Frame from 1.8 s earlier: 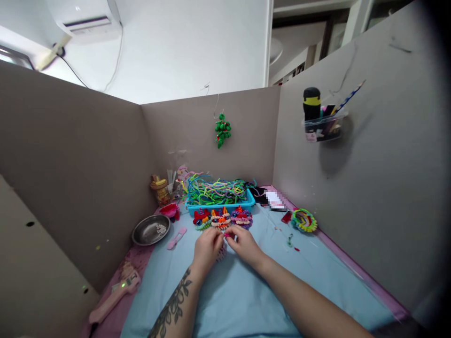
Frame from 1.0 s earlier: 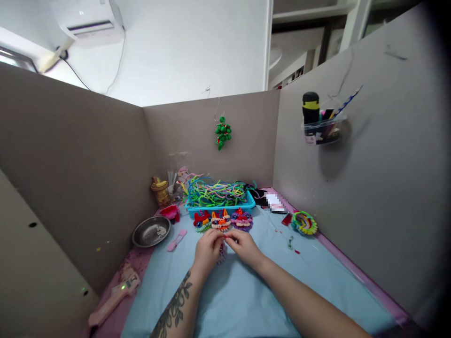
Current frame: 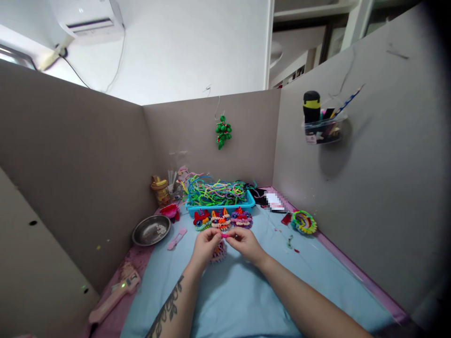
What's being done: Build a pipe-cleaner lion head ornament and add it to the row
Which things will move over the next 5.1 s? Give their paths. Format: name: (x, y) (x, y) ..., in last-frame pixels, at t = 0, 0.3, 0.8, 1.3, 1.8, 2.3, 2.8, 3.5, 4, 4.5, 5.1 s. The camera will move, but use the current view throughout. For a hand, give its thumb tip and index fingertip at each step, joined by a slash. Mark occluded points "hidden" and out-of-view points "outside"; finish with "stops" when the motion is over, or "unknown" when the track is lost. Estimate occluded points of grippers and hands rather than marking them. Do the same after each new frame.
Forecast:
left hand: (223, 234)/(222, 237) (224, 235)/(221, 225) (218, 230)/(218, 233) (222, 231)/(222, 232) (222, 232)/(221, 233) (223, 233)/(223, 235) (224, 234)/(224, 236) (224, 234)/(223, 238) (224, 234)/(222, 239) (219, 230)/(218, 233) (224, 235)/(222, 237)

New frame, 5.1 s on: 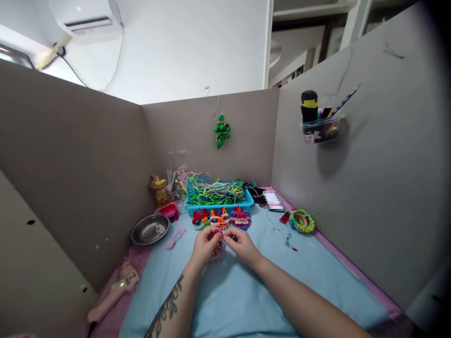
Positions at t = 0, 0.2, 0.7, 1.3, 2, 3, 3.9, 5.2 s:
small pink tassel: (221, 232) (219, 232) (218, 231) (218, 231) (229, 236) (195, 218) (199, 217) (223, 231)
left hand: (222, 234)/(221, 235) (221, 234)/(220, 235) (221, 232)/(220, 233) (217, 229)/(218, 230) (229, 240)/(230, 239) (200, 221)/(197, 220) (204, 222)/(201, 221) (224, 233)/(220, 232)
right hand: (224, 236)/(226, 242) (224, 237)/(226, 244) (223, 236)/(225, 242) (229, 229)/(227, 232) (230, 228)/(232, 236) (243, 213)/(242, 216) (248, 231)/(247, 234) (226, 234)/(229, 231)

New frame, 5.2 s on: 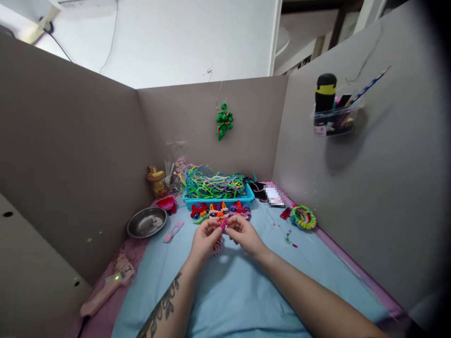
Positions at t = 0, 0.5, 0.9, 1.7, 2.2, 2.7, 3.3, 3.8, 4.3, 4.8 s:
left hand: (223, 229)/(219, 227) (224, 235)/(221, 232) (225, 233)/(219, 229) (225, 230)/(224, 227) (223, 229)/(222, 220) (226, 234)/(225, 233) (225, 231)/(221, 232) (227, 233)/(222, 234) (227, 235)/(221, 233) (227, 237)/(224, 237)
right hand: (225, 230)/(228, 227) (226, 232)/(223, 229) (225, 233)/(220, 231) (223, 235)/(227, 243) (223, 234)/(228, 241) (226, 229)/(231, 238) (229, 232)/(226, 230) (227, 234)/(224, 231) (229, 232)/(226, 231) (228, 234)/(229, 233)

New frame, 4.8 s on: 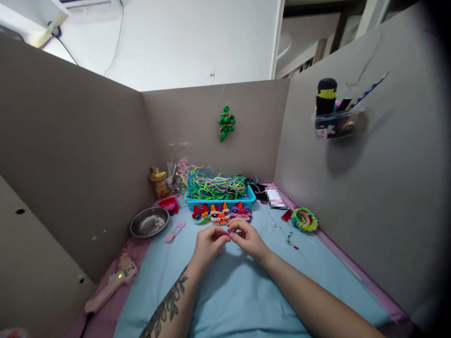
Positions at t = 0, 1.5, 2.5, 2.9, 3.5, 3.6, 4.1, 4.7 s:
left hand: (229, 238)/(226, 238) (229, 238)/(231, 234) (225, 233)/(230, 230) (226, 235)/(230, 228) (224, 235)/(227, 230) (224, 235)/(227, 230) stops

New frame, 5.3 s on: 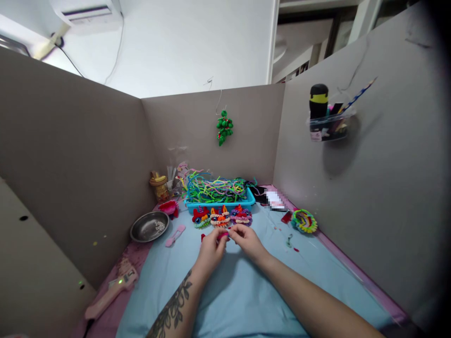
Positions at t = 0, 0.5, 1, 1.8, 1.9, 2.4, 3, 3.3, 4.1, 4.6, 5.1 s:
right hand: (229, 231)/(232, 236) (228, 232)/(230, 237) (228, 232)/(229, 237) (231, 233)/(227, 235) (232, 233)/(228, 235) (230, 234)/(230, 235) (230, 236)/(230, 237) (229, 236)/(227, 229) (231, 234)/(228, 232) (228, 235)/(229, 235) (227, 237)/(230, 238)

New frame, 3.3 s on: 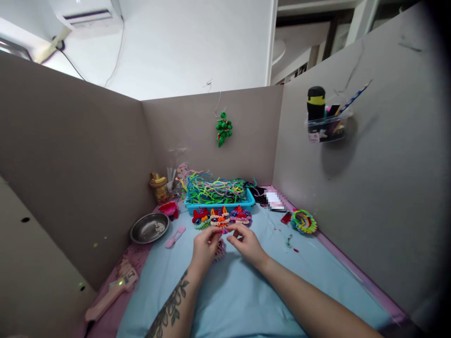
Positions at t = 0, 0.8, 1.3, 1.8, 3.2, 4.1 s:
left hand: (219, 234)/(223, 231) (222, 233)/(222, 232) (222, 236)/(223, 235) (221, 237)/(224, 237) (225, 237)/(224, 231) (228, 242)/(228, 229)
right hand: (228, 237)/(226, 230) (230, 235)/(228, 233) (227, 236)/(229, 236) (227, 238)/(229, 239) (227, 241)/(229, 240) (227, 243)/(231, 244)

